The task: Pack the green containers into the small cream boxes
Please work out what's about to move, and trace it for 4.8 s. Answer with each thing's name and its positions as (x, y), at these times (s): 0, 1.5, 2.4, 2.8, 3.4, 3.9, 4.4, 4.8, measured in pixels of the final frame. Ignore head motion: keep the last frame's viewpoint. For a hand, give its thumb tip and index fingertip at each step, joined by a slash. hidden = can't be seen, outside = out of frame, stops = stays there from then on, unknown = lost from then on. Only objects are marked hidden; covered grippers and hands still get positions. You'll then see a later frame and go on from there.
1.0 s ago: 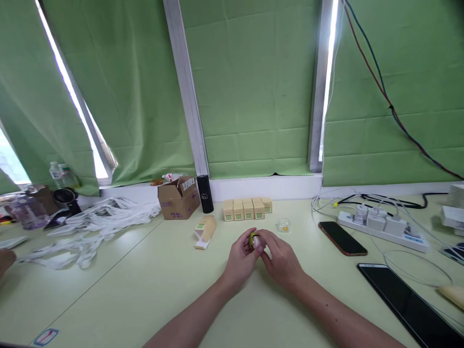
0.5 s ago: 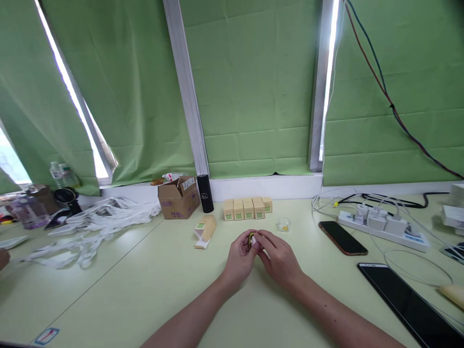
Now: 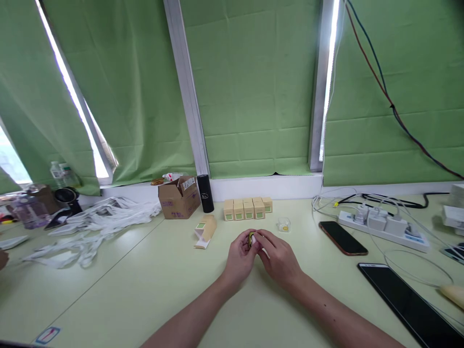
small green container: (252, 239) (256, 239) (245, 230) (239, 227) (242, 230) (247, 234) (248, 236) (250, 238)
clear plastic holder: (283, 225) (283, 225) (284, 226) (270, 226) (257, 245) (255, 247) stops
left hand: (261, 241)/(259, 232) (251, 245)/(257, 230) (248, 231)/(248, 232) (241, 228)/(241, 227) (243, 231)/(245, 232) (250, 241)/(250, 233) (251, 242)/(250, 233) (253, 244)/(252, 235)
right hand: (262, 244)/(251, 234) (266, 235)/(259, 238) (289, 232)/(291, 216) (270, 226)/(271, 223) (263, 244)/(260, 233) (258, 249)/(258, 237) stops

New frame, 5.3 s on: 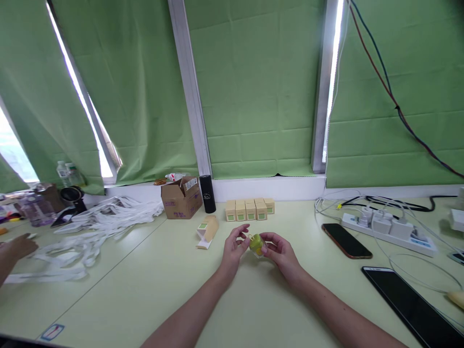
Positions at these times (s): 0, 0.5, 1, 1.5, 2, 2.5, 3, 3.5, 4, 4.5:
small green container: (256, 243) (259, 237) (260, 238) (264, 236) (258, 237) (256, 242) (257, 240) (259, 248) stops
clear plastic holder: (259, 250) (259, 246) (260, 247) (264, 244) (261, 245) (263, 241) (263, 244) (258, 257) stops
small cream box with green label: (208, 230) (208, 230) (208, 230) (208, 230) (208, 230) (208, 230) (208, 230) (208, 230) (210, 222) (215, 221)
left hand: (250, 239)/(250, 228) (255, 241)/(251, 232) (256, 240)/(255, 235) (249, 235)/(251, 235) (261, 244)/(257, 233) (253, 251)/(254, 236) (258, 249)/(258, 234) (233, 228)/(229, 218) (213, 227)/(202, 216) (213, 228)/(208, 216)
right hand: (262, 248)/(261, 238) (265, 241)/(264, 229) (267, 238)/(263, 232) (271, 234)/(267, 233) (263, 243)/(267, 229) (273, 236)/(271, 228) (264, 252)/(260, 233) (263, 259)/(258, 244) (262, 262)/(259, 240) (262, 251)/(260, 233)

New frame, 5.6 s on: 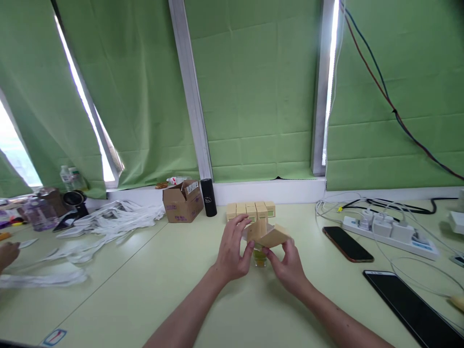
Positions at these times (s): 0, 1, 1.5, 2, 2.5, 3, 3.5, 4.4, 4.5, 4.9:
left hand: (251, 243)/(252, 223) (246, 252)/(251, 235) (246, 238)/(238, 224) (245, 239)/(242, 227) (255, 246)/(254, 234) (251, 242)/(252, 232) (254, 245)/(255, 235) (255, 248)/(252, 231) unknown
right hand: (266, 246)/(270, 231) (270, 254)/(265, 236) (265, 248)/(269, 227) (266, 243)/(260, 234) (270, 240)/(262, 231) (264, 245)/(260, 233) (264, 242)/(263, 234) (265, 244)/(261, 233) (264, 245)/(260, 234) (262, 249)/(259, 236)

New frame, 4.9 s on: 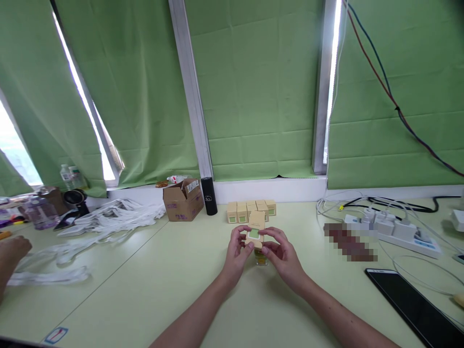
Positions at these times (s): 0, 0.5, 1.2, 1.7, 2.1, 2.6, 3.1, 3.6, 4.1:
small cream box with green label: (255, 231) (256, 230) (255, 230) (255, 229) (253, 223) (250, 221) (243, 231) (248, 245) (248, 247)
left hand: (254, 242)/(250, 232) (254, 241)/(250, 231) (254, 243)/(250, 232) (254, 242)/(251, 236) (253, 242)/(252, 231) (248, 236)/(244, 224) (244, 236)/(236, 226) (245, 250)/(241, 232) (242, 234)/(245, 229)
right hand: (264, 247)/(260, 235) (263, 245)/(260, 233) (264, 245)/(259, 234) (265, 242)/(260, 235) (262, 245)/(258, 232) (262, 255)/(263, 225) (267, 259)/(260, 238) (275, 259)/(267, 242) (273, 257)/(267, 241)

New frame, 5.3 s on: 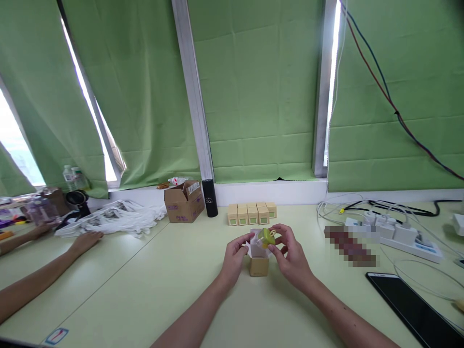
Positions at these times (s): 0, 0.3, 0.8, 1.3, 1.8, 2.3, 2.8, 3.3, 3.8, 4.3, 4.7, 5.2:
small green container: (268, 238) (263, 247) (258, 253) (258, 255) (259, 256) (259, 256) hidden hidden hidden hidden hidden hidden
clear plastic holder: (263, 241) (259, 251) hidden hidden hidden hidden hidden hidden hidden hidden hidden hidden
left hand: (248, 248)/(255, 235) (247, 249)/(255, 236) (247, 250)/(255, 237) (247, 252)/(255, 236) (249, 245)/(254, 236) (255, 251)/(252, 240) (254, 252)/(253, 239) (254, 252)/(250, 238) (254, 252)/(255, 248) (249, 251)/(254, 249) (253, 255)/(256, 257) (253, 257)/(255, 263)
right hand: (271, 244)/(272, 230) (268, 256)/(265, 242) (266, 248)/(260, 254) (263, 249)/(259, 255) (272, 241)/(265, 242) (271, 243)/(270, 235) (263, 248)/(265, 241) (261, 248)/(262, 246) (264, 247)/(263, 247) (264, 250)/(263, 251) (265, 253)/(261, 258) (268, 259)/(262, 262)

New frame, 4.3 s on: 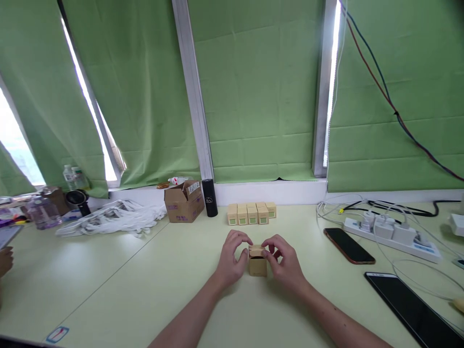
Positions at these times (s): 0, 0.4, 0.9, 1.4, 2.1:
small cream box with green label: (257, 262) (258, 261) (258, 261) (257, 260) (262, 251)
left hand: (249, 251)/(254, 249) (253, 255)/(256, 257) (253, 257)/(254, 263) (245, 243)/(250, 246) (243, 249)/(250, 249)
right hand: (264, 250)/(262, 251) (265, 253)/(261, 258) (267, 259)/(261, 262) (269, 263)/(263, 250) (278, 249)/(275, 239)

